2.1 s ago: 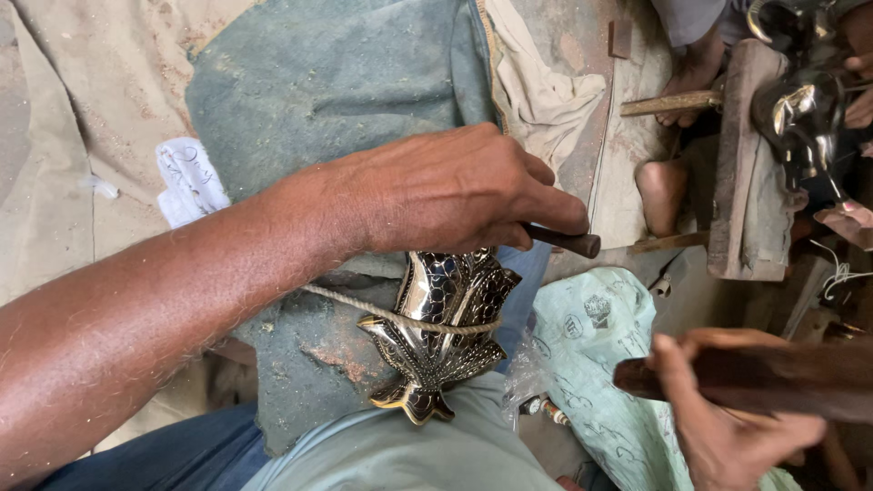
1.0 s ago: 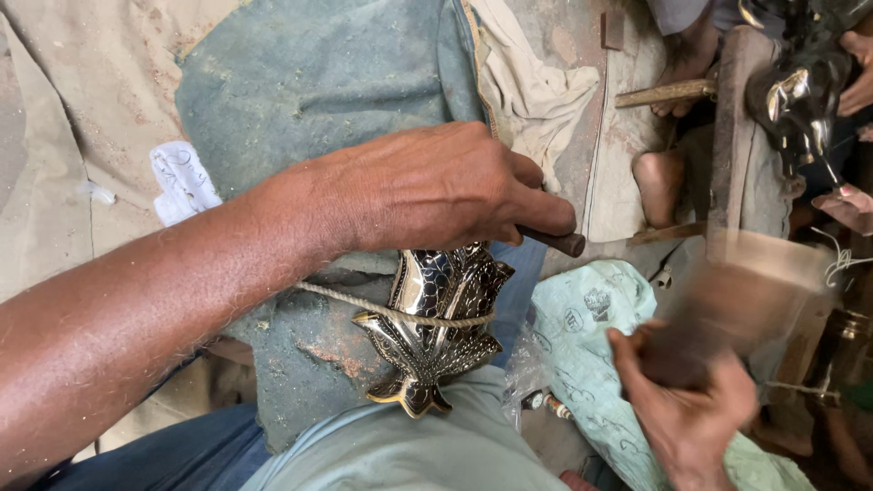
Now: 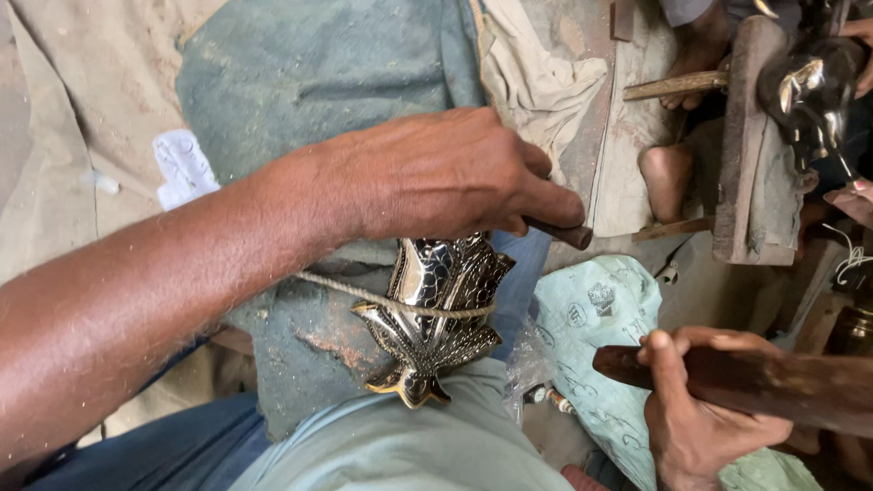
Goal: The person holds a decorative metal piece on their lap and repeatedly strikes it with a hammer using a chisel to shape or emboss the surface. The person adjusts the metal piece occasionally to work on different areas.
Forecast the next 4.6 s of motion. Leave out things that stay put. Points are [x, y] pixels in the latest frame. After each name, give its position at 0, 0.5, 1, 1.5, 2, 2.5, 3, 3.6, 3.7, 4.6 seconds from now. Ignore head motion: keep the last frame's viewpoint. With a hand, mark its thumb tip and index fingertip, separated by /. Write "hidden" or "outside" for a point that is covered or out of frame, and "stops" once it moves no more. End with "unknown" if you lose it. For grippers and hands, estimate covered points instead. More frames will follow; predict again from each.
engraved black and gold metal piece: [439, 297] [439, 297] [439, 297] [439, 297] [439, 297] [441, 290] [440, 265] [429, 264] [427, 268] [465, 307]
small steel chisel: [557, 229] [611, 230] [564, 217] [564, 210] [589, 176] hidden hidden hidden hidden hidden
dark wooden mallet stick: [750, 382] [704, 304] [710, 256] [727, 278] [602, 236] [501, 313] stops
thin beige rope: [396, 304] [396, 304] [396, 304] [396, 304] [396, 304] [396, 304] [396, 304] [414, 264] [404, 259] [420, 235]
left hand: [519, 243]/[579, 216] [555, 245]/[622, 218] [527, 226]/[574, 197] [546, 219]/[594, 189] [586, 215]/[617, 173] [375, 262]/[388, 208] [373, 202]/[415, 157] [403, 310]/[363, 244] [398, 311]/[345, 247] [407, 322]/[423, 280]
right hand: [665, 342]/[723, 335] [588, 318]/[611, 309] [626, 288]/[652, 274] [642, 267]/[660, 265] [577, 285]/[592, 262] [473, 365]/[496, 324] [467, 330]/[479, 302] [441, 218]/[425, 195] [441, 233]/[426, 203] [445, 382]/[420, 363]

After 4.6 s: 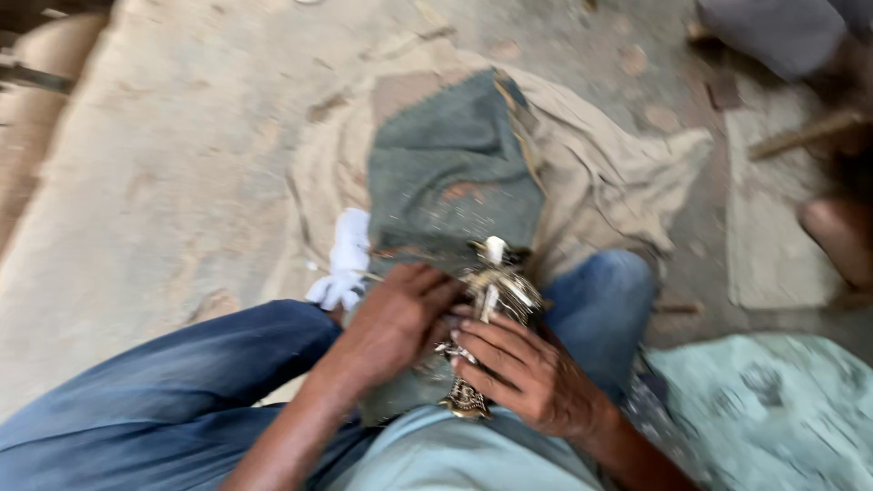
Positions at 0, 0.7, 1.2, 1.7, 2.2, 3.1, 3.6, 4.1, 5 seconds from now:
engraved black and gold metal piece: [491, 314] [494, 313] [493, 308] [480, 326] [488, 335] [478, 336] stops
small steel chisel: hidden hidden [473, 469] [432, 488] hidden hidden hidden [511, 235] [563, 265]
dark wooden mallet stick: [561, 349] [561, 349] [561, 349] [561, 349] [561, 349] [561, 349] [556, 346] [641, 287] [628, 327]
thin beige rope: [480, 277] [475, 266] [430, 278] [430, 278] [432, 286] [449, 336] [455, 344] stops
left hand: [452, 327]/[463, 295] [467, 281]/[465, 255] [471, 427]/[507, 387] [454, 449]/[475, 414] [479, 467]/[508, 443] [464, 471]/[505, 437] [438, 391]/[454, 365] [513, 260]/[518, 240] [523, 263]/[552, 253]
right hand: [486, 384]/[460, 358] [577, 295]/[575, 271] [534, 189]/[540, 157] [528, 201]/[538, 174] [529, 296]/[524, 278] [571, 363]/[564, 349] [554, 360]/[547, 314] [640, 353]/[663, 300] [613, 382]/[645, 362]

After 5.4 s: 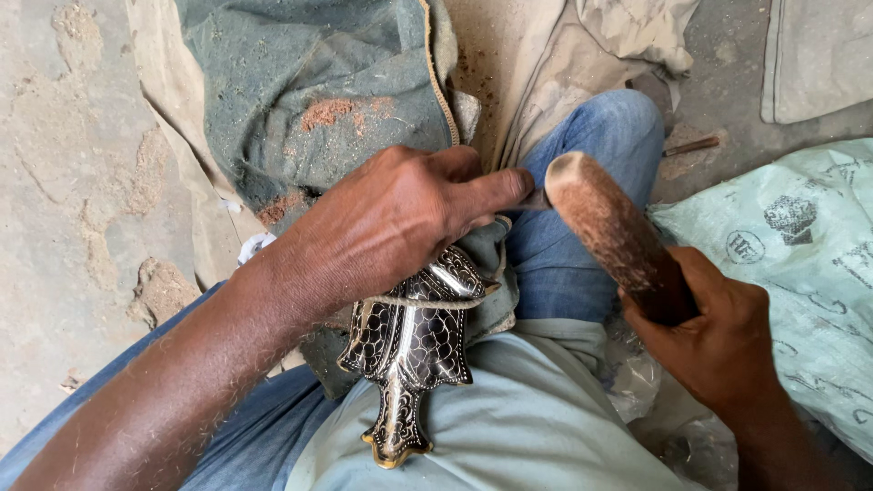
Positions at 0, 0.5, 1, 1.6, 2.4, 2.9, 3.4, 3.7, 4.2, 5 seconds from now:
small steel chisel: [528, 202] [529, 194] [525, 195] [525, 195] [515, 190] [504, 191] [507, 189] [503, 196] [509, 195] [416, 187]
dark wooden mallet stick: [621, 239] [685, 220] [674, 212] [725, 199] [700, 185] [629, 210] [706, 181] [702, 190] [639, 224] [746, 144]
left hand: [473, 207]/[515, 178] [467, 211]/[523, 173] [472, 217]/[520, 175] [478, 221]/[520, 180] [486, 215]/[504, 179] [478, 218]/[493, 182] [479, 219]/[502, 171] [473, 227]/[496, 183] [471, 220]/[502, 174] [440, 215]/[415, 178]
right hand: [623, 295]/[650, 271] [622, 289]/[651, 251] [629, 287]/[653, 251] [626, 277]/[652, 240] [629, 273]/[653, 238] [625, 276]/[648, 235] [627, 270]/[649, 238] [633, 264]/[659, 261] [624, 284]/[658, 267] [667, 244]/[693, 182]

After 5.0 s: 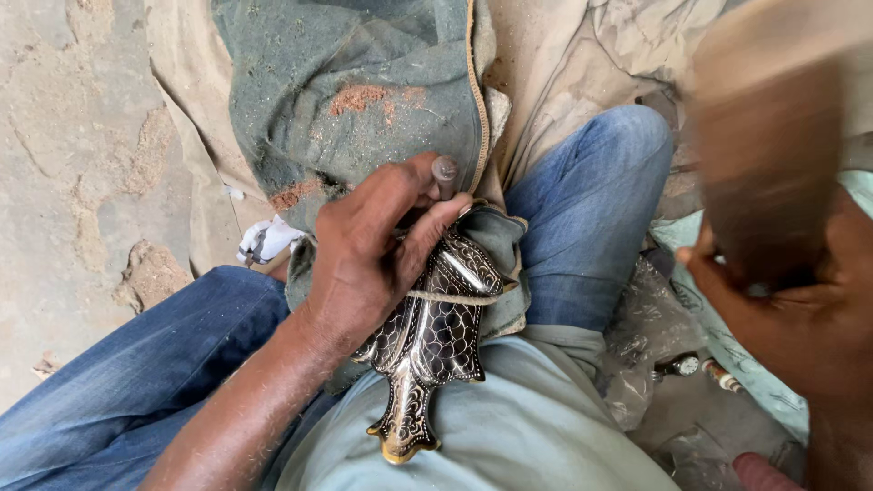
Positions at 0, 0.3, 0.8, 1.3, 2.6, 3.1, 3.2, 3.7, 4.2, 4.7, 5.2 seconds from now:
small steel chisel: [441, 180] [457, 185] [463, 178] [469, 170] [425, 160] [444, 154] [446, 146] [448, 151] [439, 145] [468, 149] [472, 154]
dark wooden mallet stick: [771, 157] [620, 158] [533, 135] outside [683, 22] [642, 58] outside outside outside [701, 118] [676, 134]
left hand: [463, 209]/[441, 170] [466, 212]/[450, 167] [472, 202]/[459, 160] [476, 201]/[464, 149] [454, 197]/[430, 152] [461, 193]/[442, 140] [461, 191]/[438, 135] [457, 196]/[438, 140] [454, 186]/[443, 127] [470, 195]/[469, 133] [476, 190]/[476, 127]
right hand: [684, 251]/[716, 192] [742, 220]/[732, 149] [657, 187]/[663, 117] [596, 133]/[612, 62] [748, 118]/[759, 53] [758, 111]/[741, 71] [756, 113]/[747, 73] [748, 129]/[751, 108] [764, 141]/[794, 144] [830, 105]/[783, 114] [761, 188]/[758, 138]

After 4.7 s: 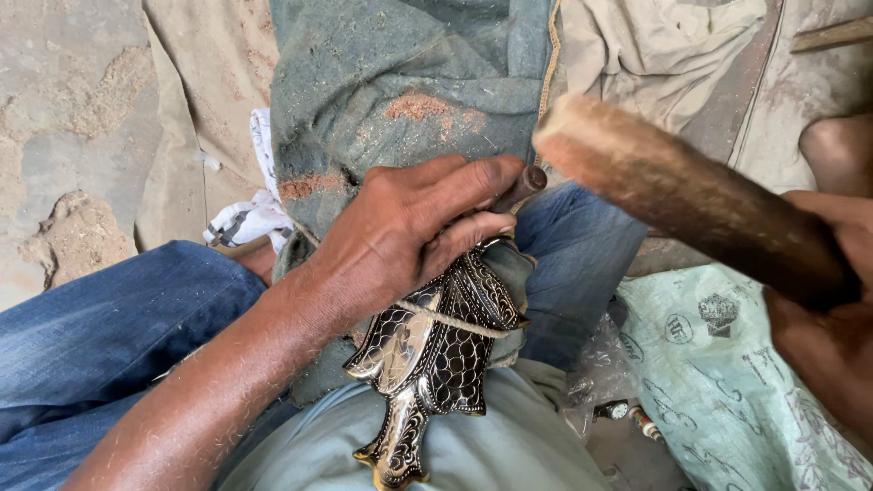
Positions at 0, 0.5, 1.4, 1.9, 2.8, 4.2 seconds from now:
small steel chisel: [518, 191] [521, 197] [520, 187] [518, 185] [513, 184] [478, 178]
dark wooden mallet stick: [696, 202] [680, 213] [829, 145] [700, 193] [689, 170] [844, 205]
left hand: [510, 235]/[522, 175] [517, 232]/[531, 172] [511, 228]/[520, 168] [513, 222]/[519, 164] [506, 222]/[516, 164] [486, 214]/[482, 167]
right hand: [805, 219]/[764, 216] [745, 279]/[751, 235] [749, 248]/[757, 232] [760, 236]/[754, 229] [750, 265]/[762, 204] [746, 246]/[780, 206]

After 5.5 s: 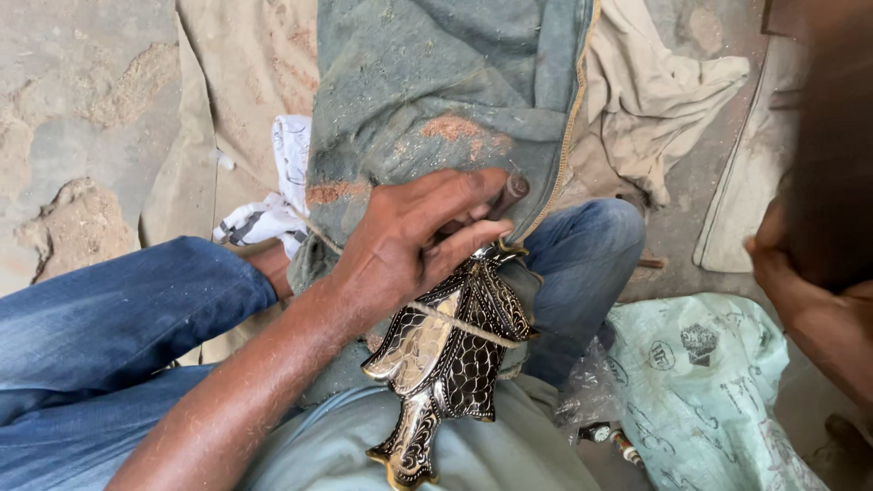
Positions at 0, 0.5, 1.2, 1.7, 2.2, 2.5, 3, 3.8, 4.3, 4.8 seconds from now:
small steel chisel: [507, 196] [510, 204] [480, 196] [484, 195] [484, 193] [510, 199] [576, 272] [561, 289] outside hidden
dark wooden mallet stick: [832, 150] [716, 206] [833, 164] [668, 146] [669, 133] [732, 163] [696, 345] [748, 428] [584, 261] [568, 287]
left hand: [502, 235]/[504, 180] [504, 239]/[509, 189] [489, 238]/[484, 193] [488, 235]/[481, 182] [489, 236]/[482, 180] [524, 235]/[534, 195] [534, 279]/[600, 261] [525, 289]/[582, 284] outside outside
right hand: [768, 266]/[758, 218] [752, 266]/[768, 215] [748, 250]/[763, 247] [748, 236]/[754, 202] [720, 218]/[735, 194] [727, 260]/[751, 248] [587, 365]/[612, 357] [612, 358]/[640, 353] [536, 300]/[552, 283] [535, 291]/[549, 276]

